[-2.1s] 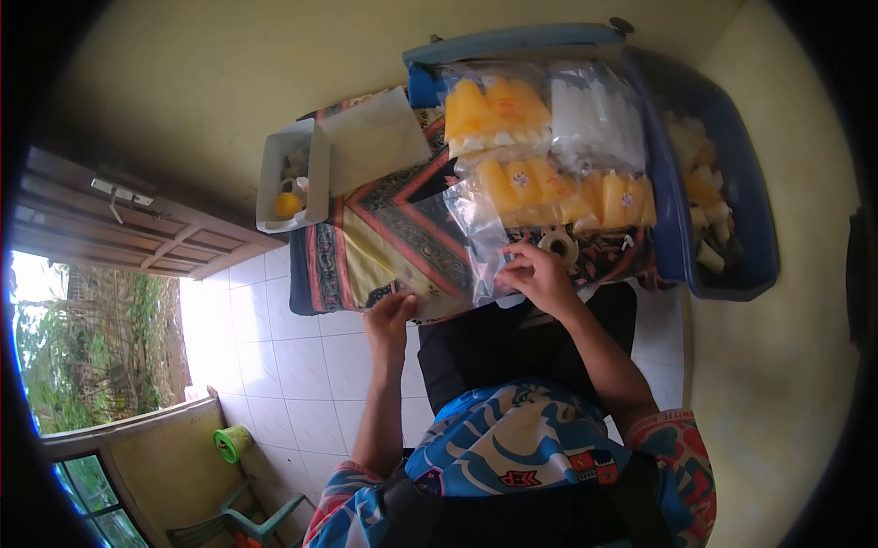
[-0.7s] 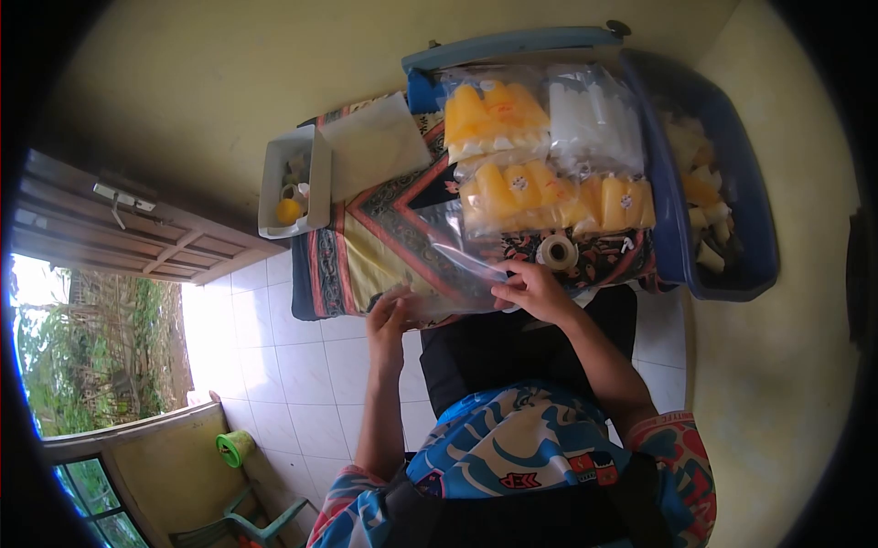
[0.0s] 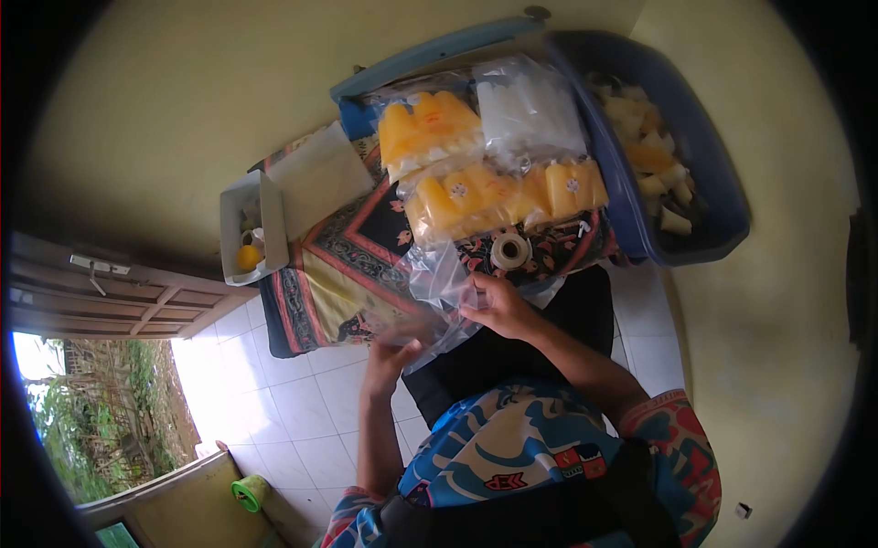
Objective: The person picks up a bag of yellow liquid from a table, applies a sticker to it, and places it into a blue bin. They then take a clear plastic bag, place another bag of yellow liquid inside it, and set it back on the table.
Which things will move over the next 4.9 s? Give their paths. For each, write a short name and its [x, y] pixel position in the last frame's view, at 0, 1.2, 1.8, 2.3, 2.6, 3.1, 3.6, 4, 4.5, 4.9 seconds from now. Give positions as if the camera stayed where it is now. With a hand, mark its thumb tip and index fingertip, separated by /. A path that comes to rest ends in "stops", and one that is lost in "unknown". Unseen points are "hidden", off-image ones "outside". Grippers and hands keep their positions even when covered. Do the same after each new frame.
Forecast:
clear plastic bag: [431, 301] [634, 79] [622, 111] stops
clear plastic bag: [320, 178] [320, 178] [320, 168] [370, 239] [376, 243] [394, 267] [435, 310] [448, 342] [398, 300] [367, 262]
left hand: [414, 338]/[419, 328] [335, 225]/[323, 209] [327, 196]/[325, 194] [412, 288]/[411, 270] [432, 318]/[431, 296] [387, 326]/[387, 319] [424, 335]/[416, 321] [422, 351]/[414, 318] [354, 319]/[366, 321] [342, 301]/[327, 291]
right hand: [463, 311]/[458, 299] [657, 100]/[668, 116] [665, 111]/[667, 117] [686, 100]/[679, 95] [641, 171]/[631, 161] [459, 328]/[463, 329] [469, 319]/[465, 326] [467, 341]/[462, 337] [452, 270]/[441, 252] [555, 245]/[548, 234]

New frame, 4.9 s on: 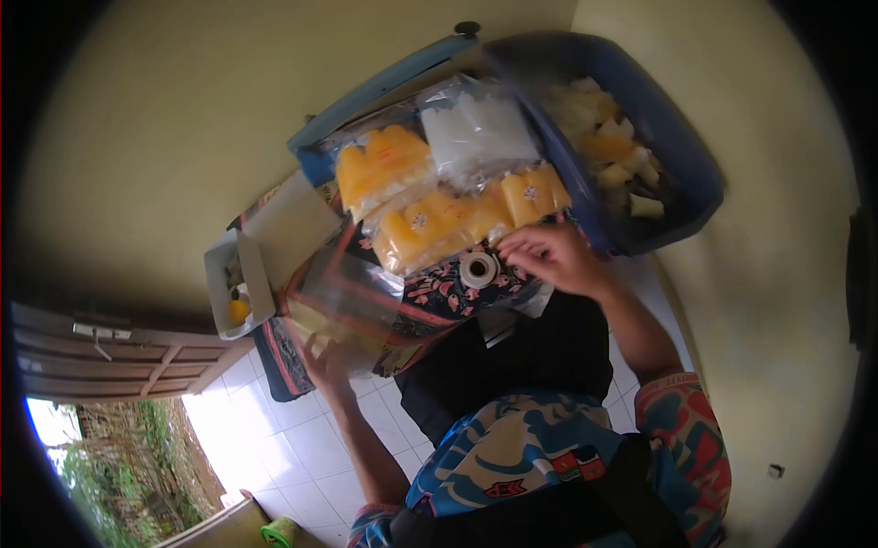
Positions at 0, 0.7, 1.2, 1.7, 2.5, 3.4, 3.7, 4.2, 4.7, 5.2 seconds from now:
clear plastic bag: [347, 301] [347, 295] [348, 298] [349, 300] [346, 300] [334, 299] [341, 302] [347, 304] [370, 292] [375, 293]
yellow liquid pouch: [605, 145] [605, 145] [605, 145] [607, 143] [607, 143] [494, 286] [402, 372] [400, 370] [413, 333] [374, 320]
small white sticker: hidden [360, 369] [366, 366] hidden hidden [351, 349] [356, 351] [328, 348] [371, 351] [381, 352]
left hand: [329, 341]/[315, 333] [373, 362]/[362, 341] [375, 354]/[369, 339] [363, 347]/[366, 343] [378, 344]/[380, 334] [373, 342]/[366, 337] [379, 347]/[370, 341] [341, 328]/[334, 329] [378, 329]/[376, 326] [387, 331]/[387, 325]
right hand: [510, 259]/[503, 249] [620, 149]/[614, 134] [623, 143]/[620, 138] [624, 145]/[628, 138] [623, 145]/[629, 140] [529, 268]/[497, 258] [426, 349]/[415, 345] [428, 353]/[416, 343] [437, 345]/[441, 329] [388, 340]/[387, 327]

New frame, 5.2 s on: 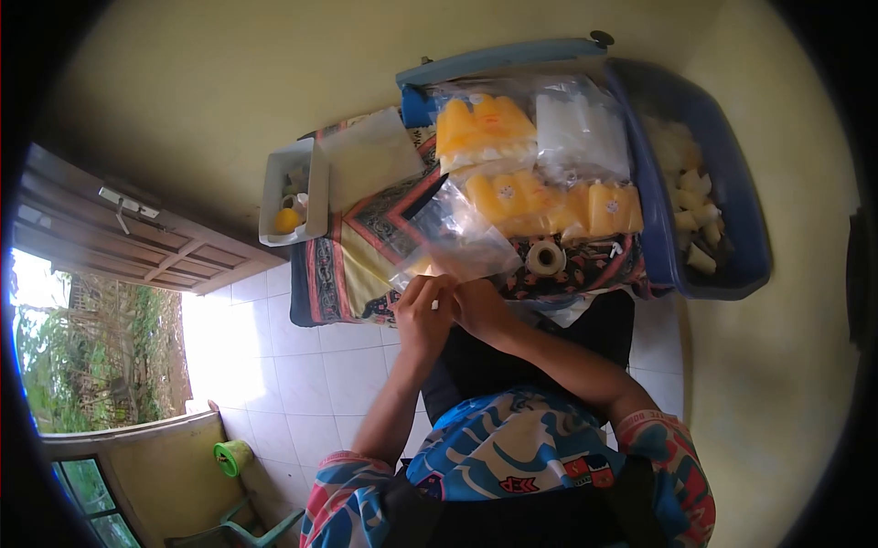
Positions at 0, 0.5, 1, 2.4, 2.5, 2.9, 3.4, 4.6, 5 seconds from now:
clear plastic bag: [453, 244] [438, 247] [444, 253] [449, 266] [452, 264] [455, 264] [446, 253] [433, 249] [432, 249]
yellow liquid pouch: [436, 271] [397, 253] [394, 256] [397, 264] [399, 262] [402, 262] [394, 259] [390, 261] [386, 262]
yellow liquid pouch: hidden hidden hidden [715, 206] [716, 207] [723, 203] [672, 262] [419, 258] [413, 255]
small white sticker: [435, 304] [432, 311] [429, 317] [428, 317] [431, 311] [436, 309] [430, 303] [421, 316] [421, 317]
left hand: [448, 286]/[451, 279] [446, 288]/[447, 280] [445, 300]/[444, 298] [431, 304]/[423, 291] [434, 296]/[427, 288] [440, 289]/[437, 287] [440, 286]/[439, 284] [430, 297]/[432, 295] [430, 301]/[434, 298]
right hand: [440, 296]/[443, 283] [424, 299]/[416, 284] [438, 321]/[433, 310] [725, 227]/[728, 225] [725, 228]/[727, 227] [731, 215]/[736, 211] [687, 288]/[681, 279] [436, 284]/[438, 273] [430, 281]/[422, 246]

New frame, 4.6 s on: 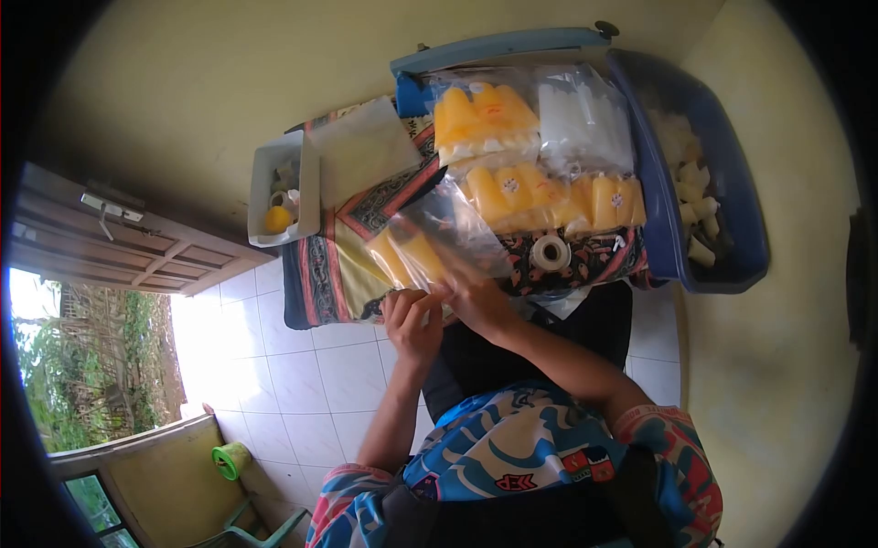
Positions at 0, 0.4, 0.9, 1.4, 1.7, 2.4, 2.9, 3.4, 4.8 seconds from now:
clear plastic bag: [436, 247] [435, 247] [440, 259] [444, 256] [444, 255] [433, 243] [427, 248] [416, 242] [431, 251]
yellow liquid pouch: [420, 256] [414, 253] [413, 250] [415, 247] [416, 249] [414, 248] [405, 249] [399, 249] [407, 250]
yellow liquid pouch: [692, 153] [692, 153] [692, 153] [692, 153] [685, 147] [751, 161] [469, 283] [426, 233] [428, 232]
small white sticker: [425, 318] [425, 319] [420, 321] [430, 324] [435, 328] [444, 308] [431, 321] [435, 294] [417, 320]
left hand: [434, 298]/[437, 296] [433, 302]/[438, 299] [427, 302]/[419, 294] [434, 303]/[429, 300] [438, 309]/[433, 305] [449, 296]/[446, 290] [436, 298]/[436, 298] [441, 280]/[436, 264] [428, 296]/[427, 297]
right hand: [440, 284]/[442, 272] [433, 280]/[424, 243] [549, 373]/[529, 354] [700, 154]/[691, 140] [694, 161]/[686, 152] [774, 191]/[751, 154] [480, 312]/[465, 298] [438, 274]/[428, 243] [668, 197]/[659, 191]

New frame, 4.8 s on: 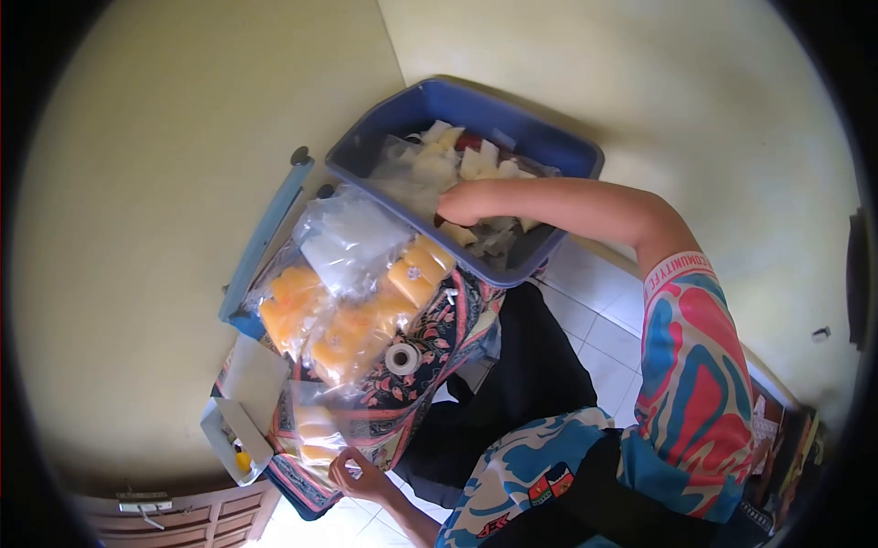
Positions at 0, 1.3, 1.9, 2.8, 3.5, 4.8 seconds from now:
clear plastic bag: [325, 425] [314, 424] [300, 432] [313, 428] [319, 433] [323, 434]
yellow liquid pouch: [318, 453] [307, 457] [298, 458] [311, 456] stops
yellow liquid pouch: [316, 433] [305, 437] [297, 441] [308, 438] [309, 439] [317, 441]
yellow liquid pouch: [313, 415] [297, 423] [280, 438] [295, 422] [300, 427] [311, 430]
pale cream liquid pouch: [457, 230] [382, 402] [317, 413] [302, 403] [306, 404] [323, 407]
small white sticker: [354, 471] [348, 446] [340, 444] [350, 455] [353, 483] [352, 487]
left hand: [348, 452]/[348, 453] [347, 434]/[336, 433] [334, 425]/[329, 429] [353, 444]/[335, 442] [344, 473]/[342, 471] [346, 470]/[340, 468]
right hand: [459, 214]/[450, 216] [406, 384]/[386, 384] [350, 419]/[335, 415] [343, 418]/[323, 398] [359, 406]/[354, 405] [367, 429]/[350, 412]

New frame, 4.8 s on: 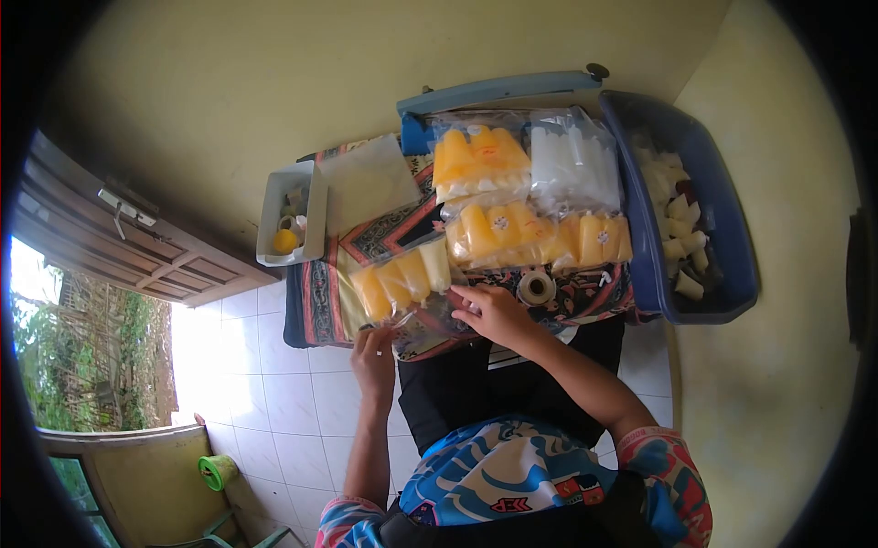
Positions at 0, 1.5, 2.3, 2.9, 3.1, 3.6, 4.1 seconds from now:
left hand: [389, 333]/[386, 327] [383, 323]/[381, 324] [377, 338]/[386, 324] [383, 327]/[380, 323] [381, 321]/[378, 321] [378, 314]/[366, 314] [377, 320]/[382, 313]
right hand: [457, 317]/[455, 290] [456, 292]/[458, 283] [476, 305]/[470, 297] [467, 290]/[472, 287] [466, 289]/[473, 285] [467, 289]/[468, 284] [466, 300]/[460, 296]

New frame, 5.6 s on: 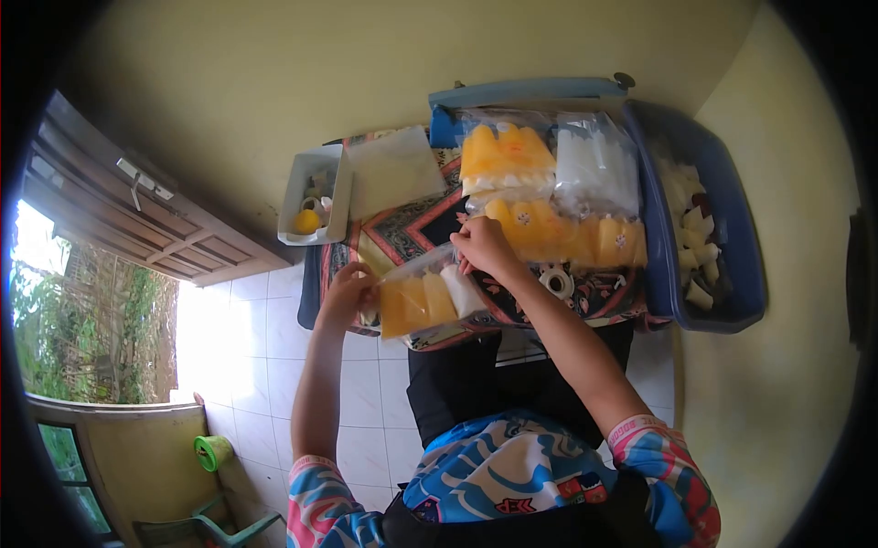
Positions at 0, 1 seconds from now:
left hand: [371, 275]/[367, 271] [429, 246]/[424, 252]
right hand: [452, 235]/[461, 251] [504, 254]/[505, 247]

